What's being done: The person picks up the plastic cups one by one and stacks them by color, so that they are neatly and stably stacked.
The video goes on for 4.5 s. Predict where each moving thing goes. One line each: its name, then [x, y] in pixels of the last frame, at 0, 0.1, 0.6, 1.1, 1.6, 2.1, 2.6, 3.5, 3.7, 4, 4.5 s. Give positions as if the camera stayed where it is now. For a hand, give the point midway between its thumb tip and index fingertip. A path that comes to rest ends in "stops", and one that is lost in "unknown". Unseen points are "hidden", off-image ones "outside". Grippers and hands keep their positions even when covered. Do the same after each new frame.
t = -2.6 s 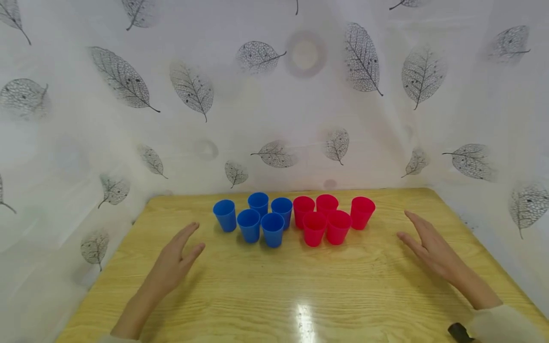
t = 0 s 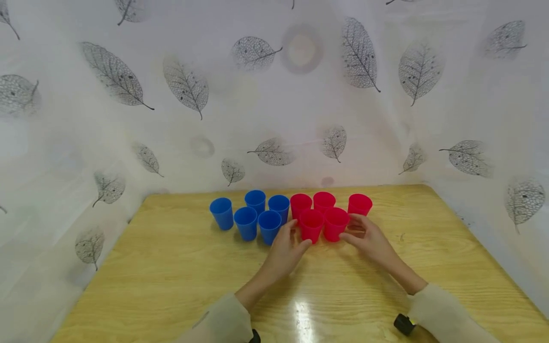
red plastic cup: [311, 226] [311, 226] [311, 226] [311, 225] [311, 226] [312, 236] [312, 250] [301, 270] [297, 271] [292, 272] [290, 274]
red plastic cup: [335, 224] [335, 224] [336, 224] [336, 223] [336, 224] [338, 227] [338, 231] [338, 241] stops
left hand: [303, 229] [303, 228] [307, 224] [311, 222] [312, 224] [311, 233] [314, 246] [304, 268] [300, 269] [295, 271] [294, 272]
right hand: [344, 225] [343, 225] [339, 222] [337, 220] [336, 221] [337, 225] [337, 230] [336, 240] stops

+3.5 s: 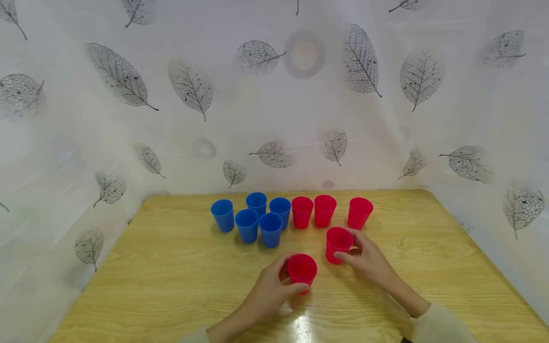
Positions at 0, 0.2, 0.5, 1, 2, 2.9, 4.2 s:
red plastic cup: [302, 272] [297, 273] [293, 274] [291, 276] [291, 276] [289, 282] [291, 287]
red plastic cup: [339, 244] [338, 244] [339, 245] [339, 242] [319, 238] [299, 253] [291, 270]
left hand: [305, 270] [300, 271] [296, 273] stops
right hand: [337, 243] [336, 243] [337, 244] [337, 241] [317, 239] [296, 252] [296, 261]

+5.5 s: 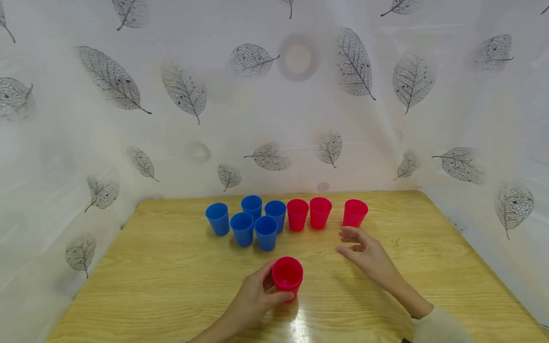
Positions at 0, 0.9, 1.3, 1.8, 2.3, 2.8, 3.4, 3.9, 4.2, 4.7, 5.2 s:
red plastic cup: [354, 213] [354, 213] [354, 213] [354, 215] [355, 215] [354, 215] [355, 221] [346, 228] [341, 231] [328, 237] [308, 240]
right hand: [338, 239] [370, 225] [366, 218] [358, 214] [353, 212] [352, 211] [354, 218] [345, 226] [338, 229] [326, 236] [305, 239]

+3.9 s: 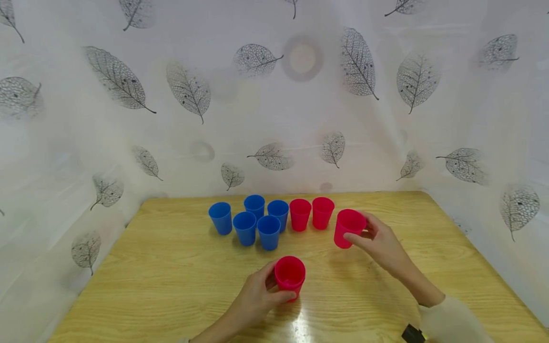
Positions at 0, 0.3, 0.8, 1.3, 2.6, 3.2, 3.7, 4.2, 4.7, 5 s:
red plastic cup: [290, 272] [290, 273] [290, 273] [290, 273] [285, 281] [289, 285] stops
red plastic cup: [349, 228] [343, 231] [331, 236] [311, 239] [296, 256] [290, 269] stops
right hand: [348, 226] [340, 229] [329, 236] [307, 238] [292, 256] [298, 257] [304, 253] [320, 244] [335, 232] [344, 225]

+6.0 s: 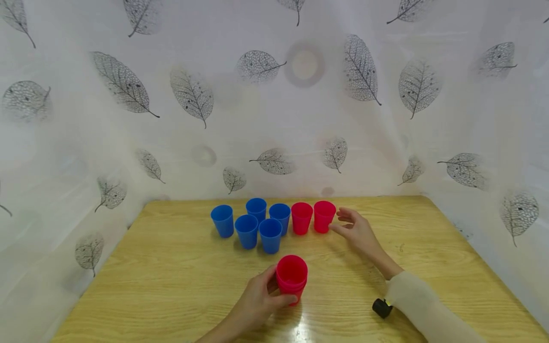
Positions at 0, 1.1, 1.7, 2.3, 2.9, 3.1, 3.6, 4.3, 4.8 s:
red plastic cup: [292, 272] [290, 274] [290, 274] [290, 275] [290, 274] [290, 274] [290, 274] [289, 285] [288, 285]
red plastic cup: [323, 216] [325, 218] [336, 222] [339, 230] [334, 240] [329, 242] [315, 243] [290, 256] [294, 258]
right hand: [335, 217] [323, 216] [335, 219] [337, 229] [333, 238] [328, 240] [313, 240] [289, 252] [291, 255]

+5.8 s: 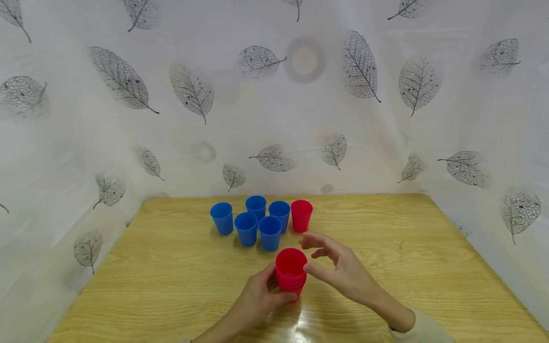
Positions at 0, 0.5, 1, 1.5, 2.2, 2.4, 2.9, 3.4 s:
right hand: [302, 252] [307, 246] [322, 235] [332, 225] [323, 216] [319, 214] [309, 212] [300, 212]

